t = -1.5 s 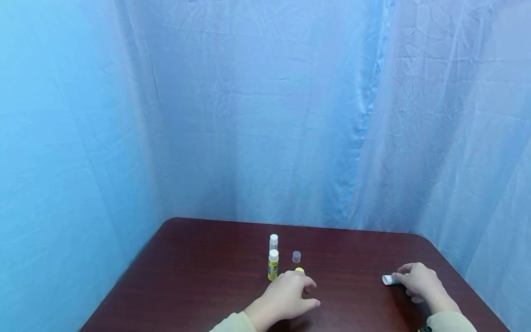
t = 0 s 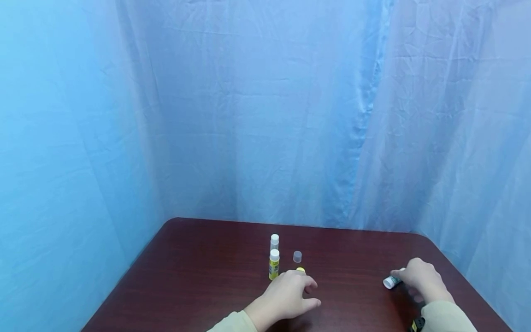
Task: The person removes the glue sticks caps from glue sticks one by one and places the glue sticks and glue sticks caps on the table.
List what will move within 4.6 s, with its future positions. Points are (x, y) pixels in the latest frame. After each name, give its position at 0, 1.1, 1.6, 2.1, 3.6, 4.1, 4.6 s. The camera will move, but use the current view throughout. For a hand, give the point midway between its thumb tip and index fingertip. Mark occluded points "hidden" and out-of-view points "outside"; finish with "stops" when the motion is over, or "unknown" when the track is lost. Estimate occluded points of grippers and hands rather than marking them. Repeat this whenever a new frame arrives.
green and white glue stick: (397, 278) (398, 284) (399, 283) hidden (398, 278) (392, 267) (386, 261)
white glue stick cap: (388, 282) (387, 270) (387, 269) hidden (385, 265) (382, 257) (374, 252)
left hand: (320, 295) (321, 297) (324, 296) (331, 294) (339, 290) (333, 285) (326, 284)

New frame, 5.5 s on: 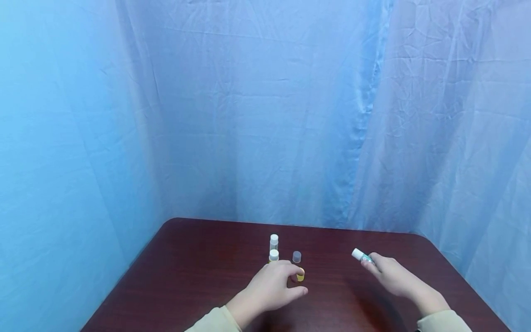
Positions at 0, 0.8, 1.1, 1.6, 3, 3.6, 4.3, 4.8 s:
green and white glue stick: (368, 261) (356, 261) (352, 261) (338, 264) (305, 275) (302, 282) (301, 288) (299, 291)
white glue stick cap: (358, 254) (346, 255) (341, 255) (326, 259) (292, 271) (288, 279) (288, 287) (286, 291)
left hand: (306, 283) (288, 275) (283, 273) (281, 273) (286, 267) (293, 278) (290, 290) (286, 294)
right hand: (366, 265) (355, 266) (351, 267) (335, 269) (303, 282) (299, 287) (300, 295) (300, 300)

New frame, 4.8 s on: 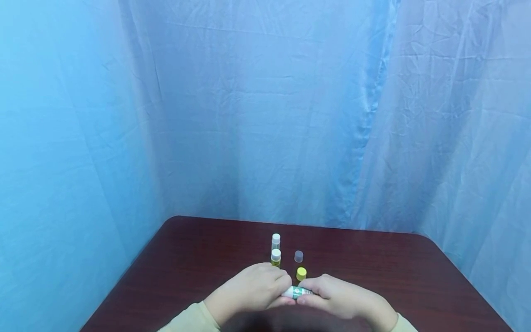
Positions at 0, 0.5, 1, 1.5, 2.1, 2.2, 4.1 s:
green and white glue stick: (302, 292) (302, 294) (302, 293) (302, 293) (304, 287) (304, 288) (335, 264)
white glue stick cap: (288, 292) (288, 293) (287, 292) (287, 291) (289, 286) (290, 288) (243, 255)
left hand: (288, 295) (288, 296) (287, 297) (286, 296) (292, 289) (292, 289) (248, 263)
right hand: (302, 302) (301, 304) (301, 304) (301, 303) (303, 295) (303, 296) (330, 273)

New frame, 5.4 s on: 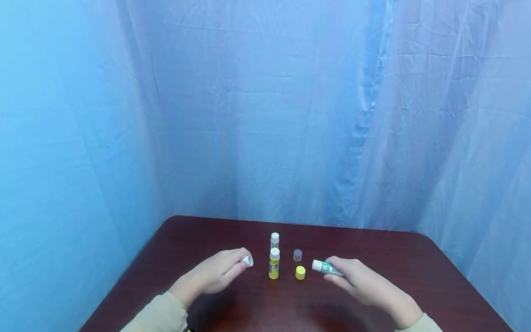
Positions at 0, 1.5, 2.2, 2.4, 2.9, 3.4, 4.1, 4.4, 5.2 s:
green and white glue stick: (327, 268) (325, 268) (333, 262) (336, 262) (341, 261) (347, 259) stops
white glue stick cap: (247, 261) (255, 272) (276, 275) (280, 278) (289, 281) (297, 284) (300, 287) (300, 288) (304, 293)
left hand: (252, 264) (258, 273) (277, 275) (281, 277) (291, 281) (299, 283) (302, 286) (302, 288) (307, 293)
right hand: (326, 274) (324, 275) (331, 269) (333, 268) (339, 266) (344, 265) stops

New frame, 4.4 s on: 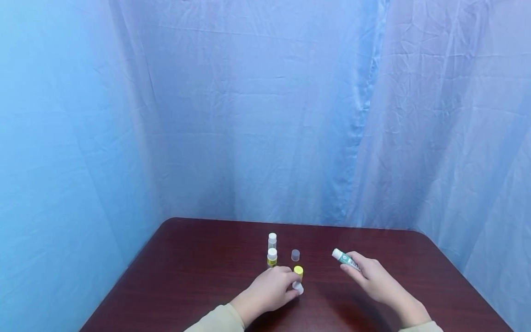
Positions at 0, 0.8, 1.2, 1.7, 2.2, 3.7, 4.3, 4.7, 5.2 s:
green and white glue stick: (346, 259) (345, 261) (345, 262) (345, 262) (344, 263) (319, 263) (305, 266) (295, 268) (288, 271)
left hand: (299, 288) (305, 293) (304, 294) (304, 296) (305, 291) (275, 268) (261, 268) (256, 270) (252, 276)
right hand: (343, 264) (342, 267) (342, 268) (342, 267) (340, 266) (316, 269) (302, 272) (295, 276) (288, 278)

